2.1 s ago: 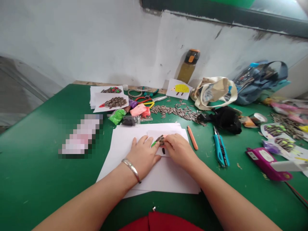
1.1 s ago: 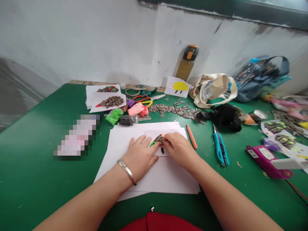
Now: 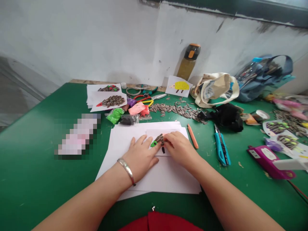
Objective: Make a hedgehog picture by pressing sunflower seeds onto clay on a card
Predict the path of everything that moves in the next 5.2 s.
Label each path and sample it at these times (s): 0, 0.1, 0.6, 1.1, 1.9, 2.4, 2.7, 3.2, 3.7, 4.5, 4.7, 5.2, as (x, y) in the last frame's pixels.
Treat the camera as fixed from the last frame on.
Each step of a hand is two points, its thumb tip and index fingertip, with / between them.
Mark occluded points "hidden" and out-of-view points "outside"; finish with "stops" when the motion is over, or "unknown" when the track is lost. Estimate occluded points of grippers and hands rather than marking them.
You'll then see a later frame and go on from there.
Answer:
right hand: (166, 142)/(165, 145) (166, 142)/(164, 145) (168, 142)/(168, 146) (165, 143)/(165, 150) (168, 139)/(169, 145) (170, 138)/(170, 145) (172, 131)/(172, 138) (163, 116)/(162, 119) (172, 132)/(169, 132) (166, 141)/(167, 147) (166, 142)/(166, 147) (167, 142)/(167, 144)

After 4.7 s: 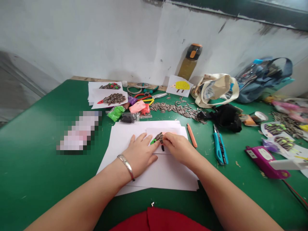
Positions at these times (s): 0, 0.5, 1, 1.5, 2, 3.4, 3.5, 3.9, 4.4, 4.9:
right hand: (165, 140)/(166, 145) (166, 140)/(167, 142) (166, 141)/(168, 148) (171, 139)/(173, 148) (171, 143)/(168, 149) (176, 143)/(171, 149) (175, 143)/(170, 148) (174, 145)/(170, 150) (175, 144)/(165, 144) (174, 144)/(163, 140)

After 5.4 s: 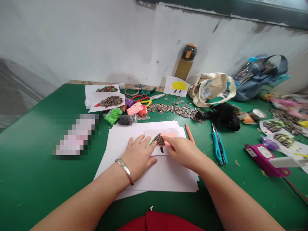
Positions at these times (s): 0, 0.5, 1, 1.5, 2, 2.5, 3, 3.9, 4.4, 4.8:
right hand: (172, 146)/(160, 140) (172, 146)/(161, 142) (168, 144)/(160, 136) (170, 144)/(161, 134) (174, 137)/(166, 131) (173, 137)/(165, 133) (172, 136)/(165, 132) (181, 125)/(174, 126) (185, 114)/(182, 115) (187, 114)/(183, 115)

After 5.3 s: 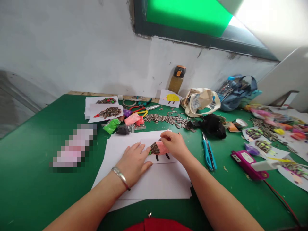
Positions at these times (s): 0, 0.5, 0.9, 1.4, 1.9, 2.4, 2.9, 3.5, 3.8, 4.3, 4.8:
left hand: (150, 161)/(151, 149) (153, 154)/(152, 149) (155, 154)/(155, 149) (154, 152)/(155, 146) stops
right hand: (164, 139)/(159, 139) (162, 139)/(158, 141) (161, 139)/(157, 140) (161, 140)/(158, 142) (161, 140)/(157, 143) (160, 140)/(157, 143) (163, 141)/(164, 148) (162, 141)/(163, 148) (162, 141)/(162, 148) (161, 142)/(162, 149) (160, 144)/(155, 146)

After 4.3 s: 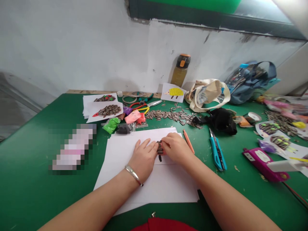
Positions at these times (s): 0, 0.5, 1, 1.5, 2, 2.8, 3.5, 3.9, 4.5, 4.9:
left hand: (154, 152)/(159, 146) (154, 152)/(159, 145) (155, 153)/(159, 145) (154, 154)/(158, 144) (152, 154)/(159, 144) (152, 152)/(156, 152) (153, 157)/(153, 155) stops
right hand: (164, 141)/(165, 149) (163, 143)/(157, 146) (163, 144)/(157, 146) (163, 144)/(158, 148) (161, 142)/(159, 148) (158, 142)/(157, 147) (158, 143)/(158, 150) (159, 144)/(159, 150) (159, 143)/(157, 149) (156, 145)/(156, 148)

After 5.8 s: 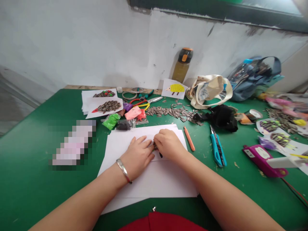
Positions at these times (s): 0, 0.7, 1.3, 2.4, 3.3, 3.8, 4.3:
left hand: (153, 153)/(156, 151) (153, 155)/(154, 148) (152, 156)/(155, 148) (153, 148)/(155, 141) (154, 148)/(156, 140) (155, 147)/(156, 139) (154, 148)/(155, 142)
right hand: (157, 140)/(158, 145) (159, 144)/(159, 147) (172, 139)/(164, 139) (164, 140)/(157, 140) (168, 142)/(160, 137) (168, 141)/(160, 138) (165, 147)/(157, 147)

